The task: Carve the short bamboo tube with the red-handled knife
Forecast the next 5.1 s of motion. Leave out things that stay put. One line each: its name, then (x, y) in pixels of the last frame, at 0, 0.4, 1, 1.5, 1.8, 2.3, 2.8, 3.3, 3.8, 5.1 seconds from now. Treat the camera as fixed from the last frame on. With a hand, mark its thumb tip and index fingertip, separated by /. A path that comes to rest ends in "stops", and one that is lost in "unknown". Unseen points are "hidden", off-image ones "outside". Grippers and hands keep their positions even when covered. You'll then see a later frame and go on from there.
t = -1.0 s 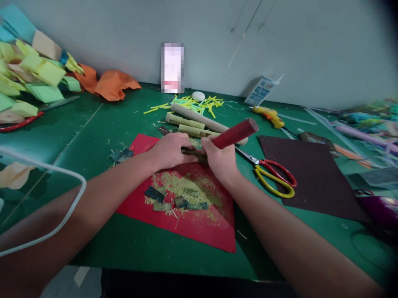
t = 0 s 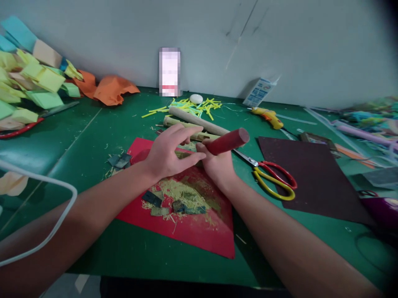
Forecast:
red-handled carving knife: (223, 144) (204, 153) (185, 162) (173, 174) (178, 174) (184, 179) (183, 171) (182, 173) (182, 169) (165, 174)
short green bamboo tube: (184, 154) (193, 158) (206, 164) (198, 164) (200, 165) (200, 163) (201, 162) (202, 161) (202, 162) (197, 154)
left hand: (203, 154)/(205, 132) (212, 157)/(208, 152) (203, 161)/(197, 157) (192, 165)/(197, 159) (195, 168)/(199, 162) (202, 171)/(201, 166) (200, 164)/(202, 160) (199, 167)/(200, 164) (200, 163)/(202, 159) (190, 161)/(193, 159)
right hand: (198, 145)/(208, 154) (192, 159)/(193, 160) (198, 170)/(202, 166) (198, 172)/(204, 163) (200, 171)/(202, 167) (199, 170)/(204, 168) (199, 168)/(205, 167) (200, 168)/(207, 168) (200, 168)/(207, 167) (206, 162)/(207, 153)

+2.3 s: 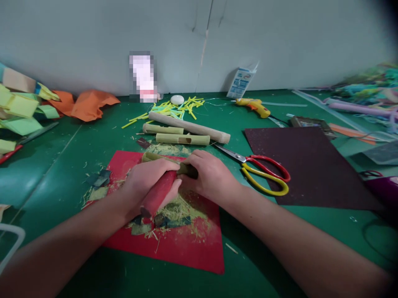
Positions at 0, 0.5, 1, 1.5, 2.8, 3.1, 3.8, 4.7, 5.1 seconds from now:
red-handled carving knife: (160, 190) (156, 182) (158, 183) (157, 179) (132, 190) (126, 171) (139, 169) (161, 187) (225, 154)
short green bamboo tube: (180, 168) (181, 167) (181, 166) (182, 167) (174, 160) (173, 163) (173, 167) (176, 166) (178, 165)
left hand: (179, 178)/(179, 173) (174, 172)/(177, 167) (175, 174)/(178, 170) (176, 170)/(179, 165) (159, 171)/(164, 168) (147, 156)/(154, 158) (161, 159)/(165, 158) (180, 178)/(175, 151) (171, 159)/(171, 152)
right hand: (182, 176)/(186, 172) (182, 174)/(188, 172) (182, 173)/(189, 172) (182, 173)/(189, 171) (186, 166)/(186, 157) (186, 168)/(185, 159) (186, 174)/(183, 167) (179, 179)/(171, 165) (201, 151)/(203, 143)

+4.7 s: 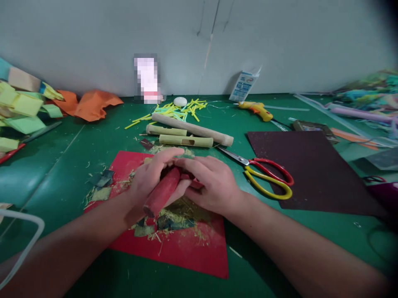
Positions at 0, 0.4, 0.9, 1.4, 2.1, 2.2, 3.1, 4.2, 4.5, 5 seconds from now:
red-handled carving knife: (165, 189) (230, 156) (218, 158) (217, 152) (211, 149) (210, 149) (199, 149) (204, 144) (208, 141) (205, 149)
left hand: (185, 179)/(180, 153) (174, 160)/(174, 153) (185, 174)/(179, 166) (186, 176)/(176, 171) (186, 176)/(177, 171) (185, 175)/(177, 172) (186, 171)/(177, 170) stops
right hand: (183, 180)/(174, 166) (205, 153)/(208, 146) (188, 152)/(189, 157) (188, 151)/(192, 158) (187, 151)/(190, 158) (186, 150)/(191, 157) (181, 153)/(187, 161) (185, 153)/(190, 162) (187, 150)/(189, 160) (184, 152)/(189, 161)

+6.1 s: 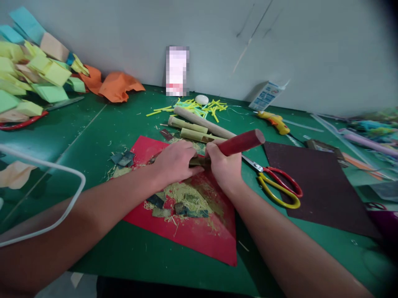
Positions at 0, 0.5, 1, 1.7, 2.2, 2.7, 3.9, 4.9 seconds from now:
red-handled carving knife: (235, 145) (248, 153) (248, 148) (254, 149) (244, 142) (225, 133) (217, 128) (216, 129)
left hand: (201, 167)/(192, 162) (201, 167)/(191, 161) (193, 163)/(193, 155) (194, 164)/(193, 155) (194, 164)/(192, 154) (195, 164)/(193, 154) (195, 166)/(196, 158) (194, 165)/(193, 159)
right hand: (209, 146)/(212, 156) (216, 141)/(214, 147) (220, 138)/(224, 134) (225, 135)/(219, 137) (213, 138)/(217, 145) (206, 141)/(209, 148) (202, 141)/(209, 146) (202, 142)/(208, 147)

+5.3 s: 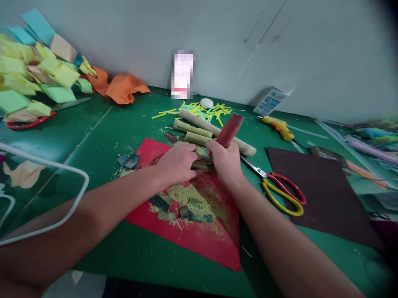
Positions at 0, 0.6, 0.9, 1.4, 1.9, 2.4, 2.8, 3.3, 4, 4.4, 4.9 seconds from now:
red-handled carving knife: (228, 134) (230, 140) (230, 140) (231, 139) (236, 141) (233, 141) (236, 142) (233, 149) (233, 143) (240, 146) (244, 157)

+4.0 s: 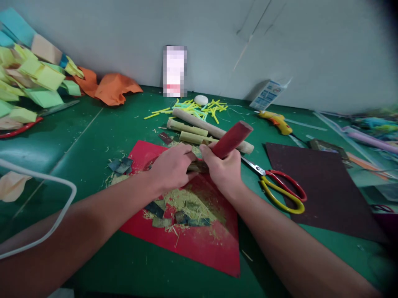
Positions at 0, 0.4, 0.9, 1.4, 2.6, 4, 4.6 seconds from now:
red-handled carving knife: (228, 142) (235, 145) (240, 156) (234, 154) (235, 152) (219, 149) (217, 139)
right hand: (201, 147)/(207, 157) (206, 143)/(210, 155) (207, 146)/(210, 155) (207, 144)/(210, 140) (205, 143)/(208, 146) (196, 147)/(202, 156) (199, 147)/(207, 154)

